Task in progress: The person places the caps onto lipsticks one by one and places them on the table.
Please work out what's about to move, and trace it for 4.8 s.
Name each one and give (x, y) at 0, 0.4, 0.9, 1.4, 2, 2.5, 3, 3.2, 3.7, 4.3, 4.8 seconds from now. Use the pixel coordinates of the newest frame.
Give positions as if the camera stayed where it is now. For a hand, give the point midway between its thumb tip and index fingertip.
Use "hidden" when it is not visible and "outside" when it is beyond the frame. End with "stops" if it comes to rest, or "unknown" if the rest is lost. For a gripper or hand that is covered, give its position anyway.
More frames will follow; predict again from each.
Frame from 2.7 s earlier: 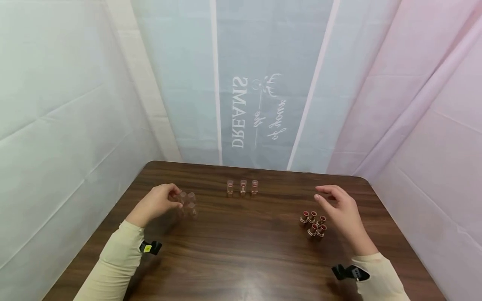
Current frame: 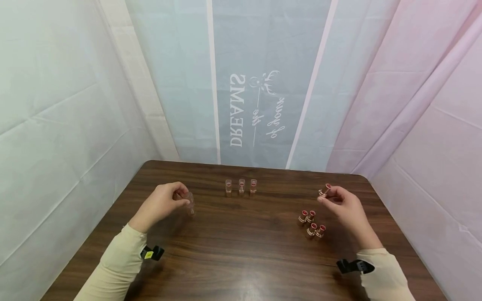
clear lipstick cap: (184, 196) (187, 198) (193, 203) (218, 203) (248, 204) (259, 210) (262, 214) (262, 215) (264, 216) (263, 216) (268, 213)
red lipstick in gold tube: (325, 191) (288, 203) (260, 223) (260, 222) (258, 223) (260, 224) (262, 223) (262, 223) (264, 224) (263, 223) (267, 220)
left hand: (190, 201) (194, 204) (198, 207) (220, 208) (250, 206) (264, 212) (265, 216) (266, 217) (269, 219) (265, 217) (237, 212)
right hand: (326, 200) (289, 210) (263, 232) (263, 231) (262, 232) (263, 232) (264, 230) (264, 229) (266, 228) stops

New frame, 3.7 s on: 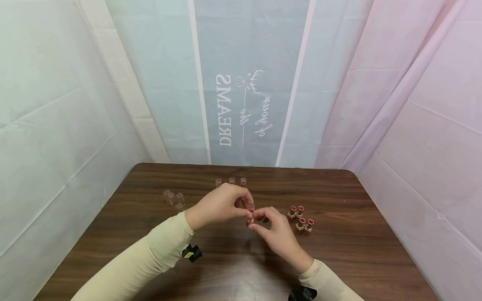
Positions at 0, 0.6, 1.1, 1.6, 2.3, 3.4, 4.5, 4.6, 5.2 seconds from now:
clear lipstick cap: (250, 212) (250, 212) (255, 209) (256, 209) (264, 191) (254, 179) stops
red lipstick in gold tube: (250, 220) (250, 219) (253, 216) (254, 215) (262, 197) (253, 185) stops
left hand: (255, 215) (251, 213) (224, 209) (212, 214) (202, 207) (172, 196) (165, 192) (167, 192) (182, 200)
right hand: (253, 225) (253, 225) (257, 224) (258, 224) (265, 204) (258, 189) (261, 183) (263, 177) (301, 192)

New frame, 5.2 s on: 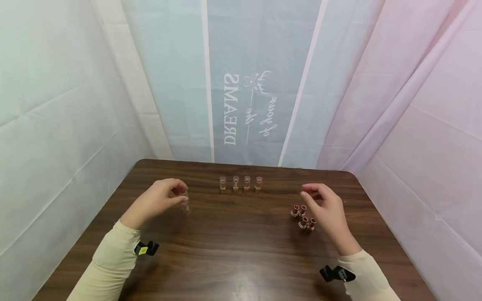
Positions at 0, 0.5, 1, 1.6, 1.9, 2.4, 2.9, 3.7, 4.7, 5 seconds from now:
clear lipstick cap: (172, 191) (172, 191) (172, 191) (172, 191) (172, 190) (172, 189) (171, 179) (195, 187) stops
red lipstick in gold tube: (311, 224) (311, 224) (311, 224) (311, 224) (311, 224) (311, 224) (311, 224) (312, 224) (318, 190) (298, 183)
left hand: (189, 197) (188, 194) (173, 182) (171, 189) (172, 191) (173, 192) (174, 181) (199, 188) stops
right hand: (306, 191) (310, 190) (312, 185) (316, 184) (318, 184) (320, 186) (326, 205) (315, 232) (322, 198) (301, 193)

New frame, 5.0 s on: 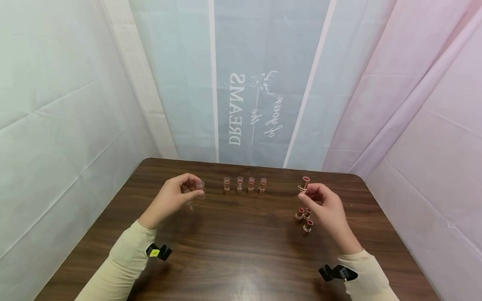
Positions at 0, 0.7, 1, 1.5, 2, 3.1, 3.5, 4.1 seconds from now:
clear lipstick cap: (200, 189) (202, 190) (205, 192) (213, 195) (240, 190) (256, 202) stops
red lipstick in gold tube: (304, 185) (269, 195) (260, 203) (253, 209) stops
left hand: (205, 191) (207, 192) (208, 194) (217, 196) (243, 190) (259, 208) stops
right hand: (307, 195) (272, 205) (263, 214) (257, 219) stops

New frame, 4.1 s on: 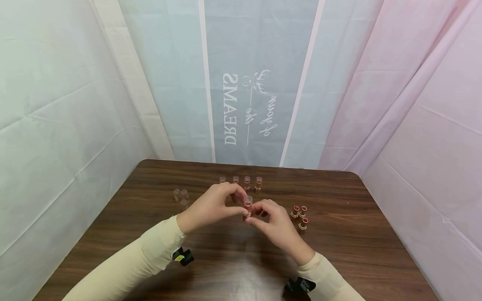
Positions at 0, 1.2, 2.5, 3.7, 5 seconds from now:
clear lipstick cap: (248, 202) (250, 201) (221, 181) (220, 191) (219, 190)
red lipstick in gold tube: (247, 210) (249, 208) (220, 187) (220, 196) (219, 195)
left hand: (250, 210) (215, 211) (187, 188) stops
right hand: (250, 219) (252, 217) (222, 192) (223, 201) (290, 197)

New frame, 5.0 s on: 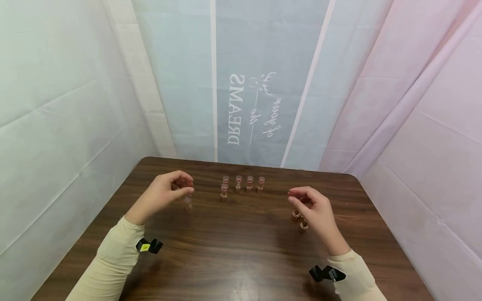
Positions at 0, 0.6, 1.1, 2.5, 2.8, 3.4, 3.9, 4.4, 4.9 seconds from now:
clear lipstick cap: (181, 192) (181, 192) (181, 192) (182, 181) (189, 183) (197, 187) (197, 188) (198, 189) (202, 193)
red lipstick in gold tube: (304, 211) (304, 211) (304, 211) (304, 211) (304, 211) (304, 212) (311, 196) (295, 183) (255, 210)
left hand: (195, 189) (187, 184) (181, 188) (185, 180) (192, 182) (200, 188) (200, 188) (201, 190) (206, 195)
right hand: (295, 197) (304, 189) (308, 188) (315, 199) (313, 210) (308, 217) (315, 204) (297, 191) (257, 219)

